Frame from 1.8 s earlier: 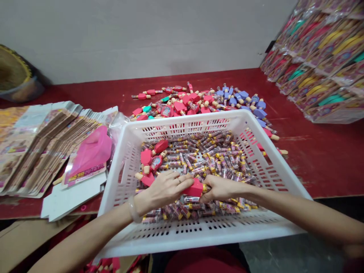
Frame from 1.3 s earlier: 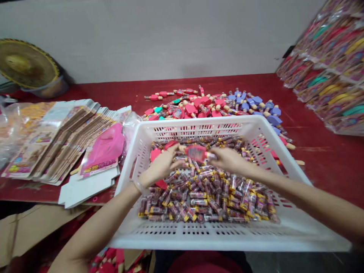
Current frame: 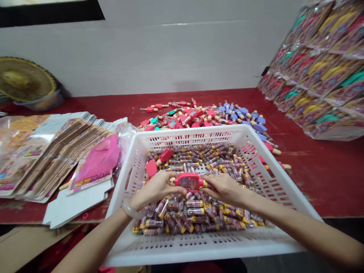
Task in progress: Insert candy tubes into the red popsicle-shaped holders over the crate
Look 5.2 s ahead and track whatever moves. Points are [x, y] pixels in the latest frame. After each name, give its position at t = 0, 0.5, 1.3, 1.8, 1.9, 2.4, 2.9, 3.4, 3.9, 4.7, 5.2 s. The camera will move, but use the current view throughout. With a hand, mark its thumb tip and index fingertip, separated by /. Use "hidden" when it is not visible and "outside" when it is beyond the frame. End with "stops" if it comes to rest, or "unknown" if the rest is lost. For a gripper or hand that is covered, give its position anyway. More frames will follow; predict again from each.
red popsicle-shaped holder: [188, 181] [188, 196] [192, 205] [192, 163] [195, 127] hidden hidden hidden hidden hidden hidden
red popsicle-shaped holder: [166, 155] [166, 155] [166, 155] [166, 155] [167, 155] [186, 168] [188, 187] [194, 209] [195, 212] [194, 190] hidden
candy tube with yellow cap: [207, 184] [208, 196] [210, 206] [209, 167] [208, 134] hidden hidden hidden hidden hidden hidden
candy tube with yellow cap: hidden hidden hidden hidden hidden [213, 170] [208, 186] [214, 210] [217, 213] [212, 193] hidden
left hand: [187, 188]/[179, 185] [192, 208]/[182, 203] [196, 211]/[186, 215] [175, 173]/[175, 158] [169, 164]/[165, 153] [186, 177]/[181, 170] [195, 193]/[194, 183] [201, 210]/[200, 212] [203, 216]/[202, 210] [187, 189]/[197, 183] [171, 151]/[167, 144]
right hand: [203, 189]/[202, 180] [203, 202]/[202, 192] [204, 213]/[207, 205] [202, 169]/[203, 168] [200, 143]/[201, 141] [210, 179]/[215, 180] [206, 194]/[202, 185] [213, 214]/[207, 201] [215, 216]/[211, 212] [205, 183]/[208, 195] [224, 171]/[226, 173]

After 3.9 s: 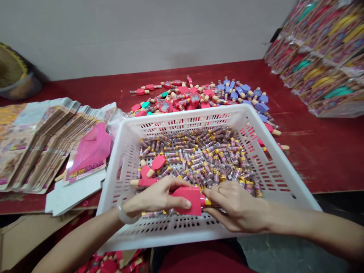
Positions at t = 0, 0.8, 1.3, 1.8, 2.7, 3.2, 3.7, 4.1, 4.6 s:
red popsicle-shaped holder: [187, 201] [188, 177] hidden hidden hidden hidden hidden hidden hidden
red popsicle-shaped holder: [158, 162] [158, 162] [158, 162] [185, 176] [186, 182] hidden hidden hidden hidden
red popsicle-shaped holder: [147, 182] [147, 182] [147, 182] [147, 182] [147, 182] [147, 182] [174, 163] [186, 180] [186, 186]
candy tube with yellow cap: [209, 202] [206, 179] hidden hidden hidden hidden hidden hidden hidden
candy tube with yellow cap: hidden hidden [219, 152] [201, 166] [202, 180] hidden hidden hidden hidden
candy tube with yellow cap: hidden hidden hidden hidden hidden [215, 160] [205, 155] [203, 175] [202, 185]
left hand: [194, 206]/[194, 198] [180, 176]/[191, 170] [163, 138]/[158, 131] [186, 168]/[186, 174] [190, 189]/[187, 183] [160, 119]/[153, 104] [174, 166]/[173, 167] [190, 184]/[181, 181] [190, 184]/[176, 193]
right hand: [206, 205]/[204, 200] [199, 171]/[202, 182] [220, 156]/[222, 157] [203, 171]/[199, 165] [199, 185]/[203, 185] [211, 157]/[218, 162] [205, 161]/[203, 155] [201, 178]/[198, 171] [202, 185]/[197, 179]

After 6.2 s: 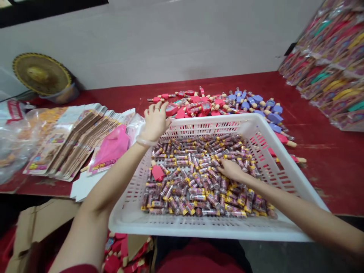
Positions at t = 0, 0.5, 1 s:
red popsicle-shaped holder: [158, 172] [162, 175] [192, 169]
candy tube with yellow cap: hidden [210, 158] [209, 170]
left hand: [167, 124]/[167, 111] [159, 176]/[158, 169] [195, 174]/[187, 174]
right hand: [218, 166]/[220, 165] [214, 166]/[206, 159] [208, 174]/[203, 166]

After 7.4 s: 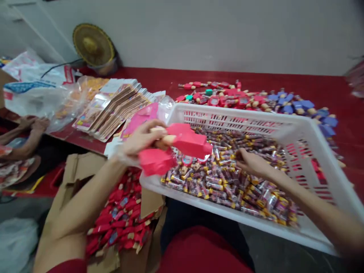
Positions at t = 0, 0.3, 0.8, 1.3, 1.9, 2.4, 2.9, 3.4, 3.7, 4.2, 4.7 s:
red popsicle-shaped holder: hidden [217, 124] [221, 155] [220, 159] [220, 152] [263, 99] hidden hidden hidden hidden hidden
red popsicle-shaped holder: hidden hidden hidden hidden [213, 161] [211, 162] [215, 154] [219, 143] [223, 148] [223, 153] [223, 155]
candy tube with yellow cap: hidden [245, 146] [240, 157] [236, 162] [239, 153] [258, 118] hidden hidden hidden hidden hidden
candy tube with yellow cap: hidden hidden hidden hidden hidden hidden [237, 157] [232, 150] [237, 156] [237, 164] [235, 166]
right hand: [237, 163]/[238, 159] [242, 151]/[242, 145] [237, 159]/[234, 154] [235, 164]/[230, 160] [245, 149]/[249, 160] [266, 130]/[258, 127] [237, 162]/[237, 160] [240, 158]/[234, 147] [234, 158]/[232, 153] [231, 167]/[230, 162] [228, 170]/[227, 165]

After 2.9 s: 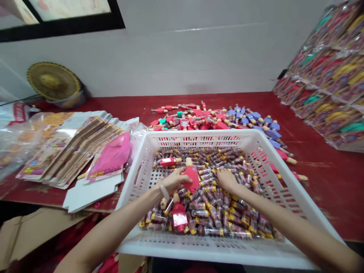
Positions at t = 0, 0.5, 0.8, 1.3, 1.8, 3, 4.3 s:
red popsicle-shaped holder: [192, 179] [190, 169] [194, 175] [196, 180] [196, 182] [201, 196] [221, 126]
red popsicle-shaped holder: [182, 173] [182, 173] [182, 173] [182, 173] [182, 173] [182, 173] [188, 168]
candy tube with yellow cap: [216, 172] [205, 172] [210, 179] [213, 187] [212, 189] [215, 198] hidden
left hand: [192, 180]/[192, 173] [185, 165]/[185, 164] [191, 170]/[191, 171] [193, 174]/[194, 178] [194, 176]/[195, 179] [205, 205]/[198, 201] [188, 170]/[190, 170]
right hand: [217, 177]/[217, 175] [214, 180]/[206, 169] [207, 181]/[206, 176] [209, 189]/[207, 184] [207, 193]/[205, 187] [214, 199]/[216, 201] [211, 183]/[208, 178]

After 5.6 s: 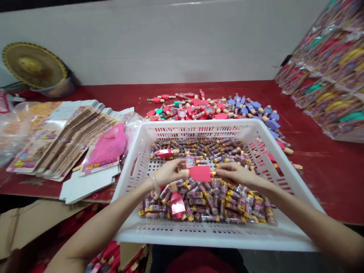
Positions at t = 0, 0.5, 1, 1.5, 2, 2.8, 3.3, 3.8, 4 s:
red popsicle-shaped holder: hidden [164, 178] [193, 179] [194, 188] [195, 180] hidden hidden hidden hidden
red popsicle-shaped holder: [190, 162] [190, 162] [190, 162] [190, 162] [190, 162] [190, 162] [184, 176] [196, 181] [196, 183]
candy tube with yellow cap: hidden hidden [211, 177] [210, 188] [211, 180] hidden hidden hidden hidden
left hand: [187, 175]/[187, 162] [163, 187]/[165, 180] [192, 181]/[191, 179] [196, 185]/[191, 195] [197, 186]/[192, 180] [178, 174]/[189, 163] [181, 175]/[185, 165] [200, 175]/[196, 177] [202, 180]/[197, 181]
right hand: [214, 170]/[217, 174] [209, 168]/[209, 167] [208, 181]/[206, 174] [210, 191]/[205, 183] [207, 184]/[206, 184] [196, 143]/[192, 146] [206, 171]/[203, 165] [216, 177]/[209, 169] [222, 179]/[209, 174]

